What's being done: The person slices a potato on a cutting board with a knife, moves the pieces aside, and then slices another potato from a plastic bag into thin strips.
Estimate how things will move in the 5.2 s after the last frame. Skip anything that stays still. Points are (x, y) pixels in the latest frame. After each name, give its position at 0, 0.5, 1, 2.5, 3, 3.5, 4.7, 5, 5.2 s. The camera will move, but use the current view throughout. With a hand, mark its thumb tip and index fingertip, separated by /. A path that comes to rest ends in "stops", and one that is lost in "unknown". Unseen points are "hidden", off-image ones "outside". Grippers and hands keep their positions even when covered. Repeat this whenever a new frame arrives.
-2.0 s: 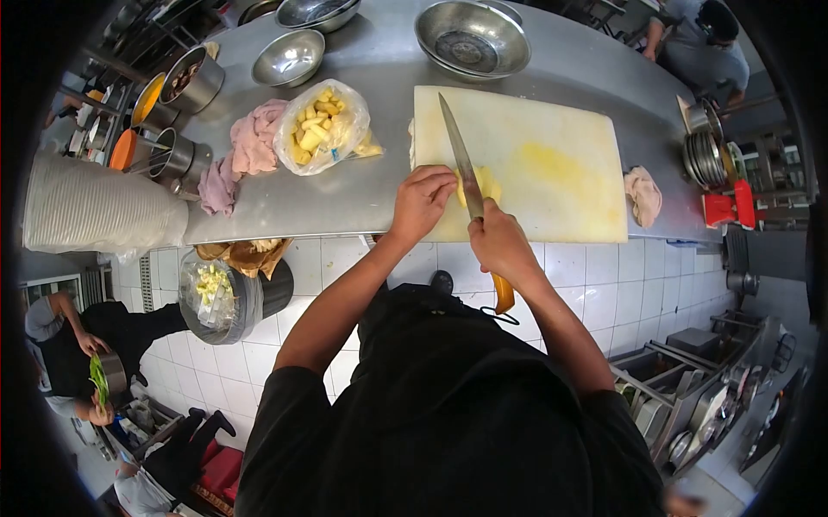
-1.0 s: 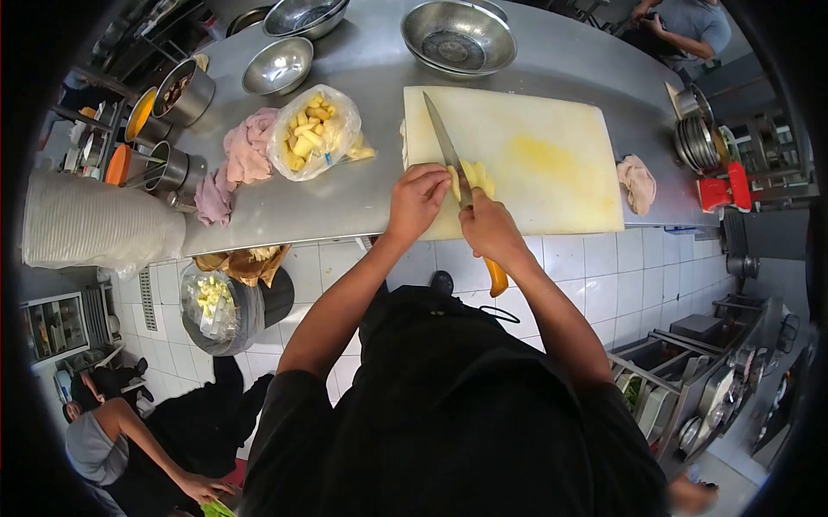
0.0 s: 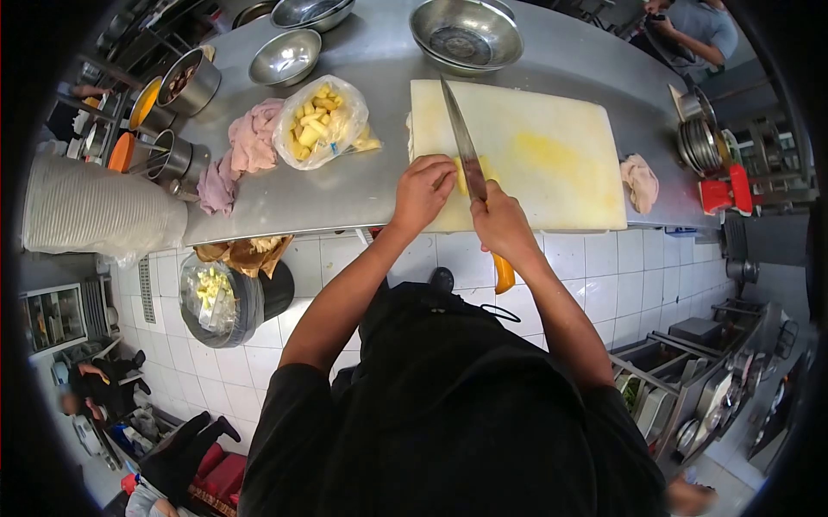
peeled yellow potato, sliced: (467, 176) (466, 174) (478, 171) (465, 175) (467, 174) (483, 173) stops
right hand: (477, 199)/(482, 204) (478, 197)/(482, 203) (474, 195)/(478, 201) (478, 191)/(478, 185) (481, 207)/(481, 208) (482, 206)/(483, 210) (473, 204)/(478, 207) stops

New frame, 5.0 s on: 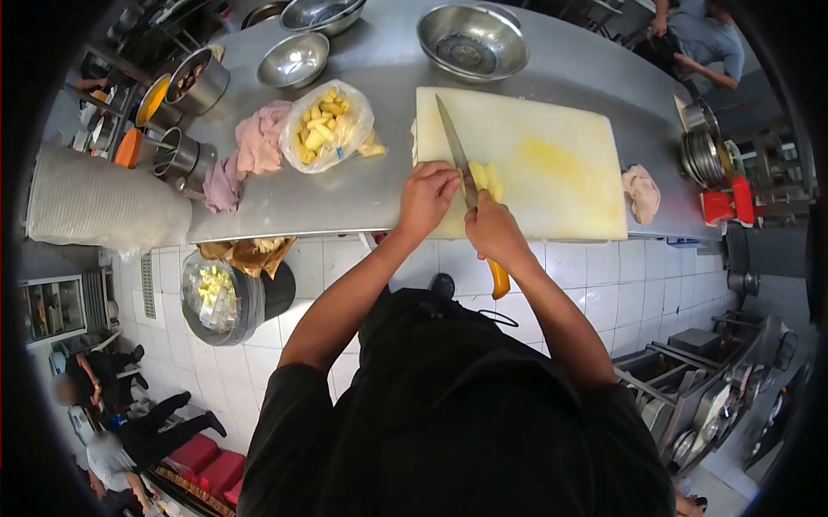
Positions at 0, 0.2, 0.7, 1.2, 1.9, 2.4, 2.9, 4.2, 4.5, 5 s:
large knife with orange handle: (470, 190) (472, 189) (522, 191) (550, 179) (554, 183) (554, 183) (554, 183) (551, 202) (556, 208) (556, 194)
peeled yellow potato, sliced: (483, 180) (493, 183) (510, 196) (536, 204) (521, 193) (523, 198) (525, 199) (537, 201) stops
small pale potato sliver: hidden hidden hidden hidden (546, 159) (546, 159) (546, 159) (534, 179) hidden hidden
left hand: (458, 179)/(457, 172) (458, 180)/(457, 173) (466, 186)/(469, 173) (487, 212)/(497, 164) (479, 203)/(491, 160) (484, 206)/(492, 173) (481, 205)/(488, 175) (523, 181)/(530, 185) (497, 166)/(497, 160) (450, 173)/(446, 171)
right hand: (473, 212)/(477, 213) (477, 211)/(480, 211) (523, 209)/(522, 213) (549, 208)/(558, 201) (495, 180)/(493, 177) (502, 185)/(500, 184) (495, 191)/(502, 191) (546, 245)/(565, 220) (553, 248)/(566, 226) (557, 235)/(566, 208)

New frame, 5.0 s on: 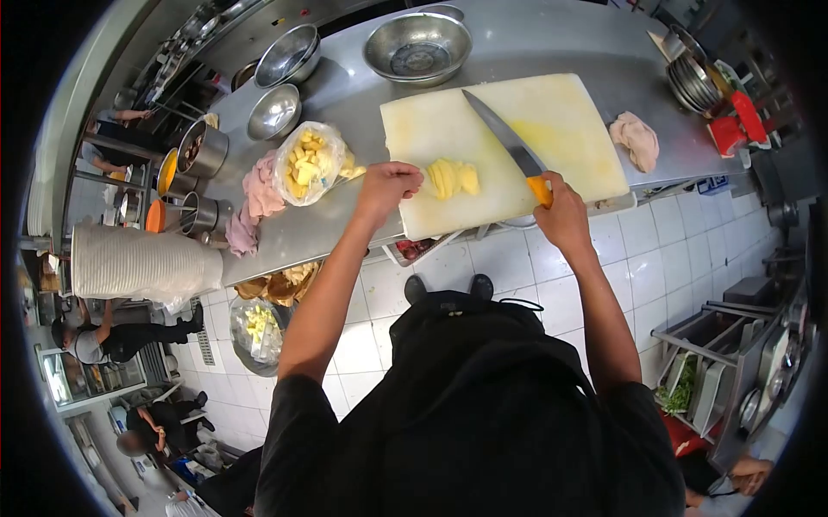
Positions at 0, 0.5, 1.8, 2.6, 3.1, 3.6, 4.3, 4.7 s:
large knife with orange handle: (529, 164) (530, 159) (531, 155) (531, 155) (528, 156) (524, 191) (516, 211) (509, 210)
peeled yellow potato, sliced: (452, 178) (465, 180) (454, 176) (455, 181) (436, 169) stops
left hand: (419, 174)/(418, 173) (453, 189)/(465, 172) (445, 184)/(454, 172) (445, 182)/(450, 171) (477, 187)/(486, 177) (480, 178)/(483, 175) stops
right hand: (544, 206)/(546, 175) (547, 198)/(545, 169) (470, 179)/(471, 174) (489, 171)/(488, 166) (538, 195)/(544, 166) (527, 216)/(535, 197) (520, 236)/(528, 199) (513, 240)/(521, 200)

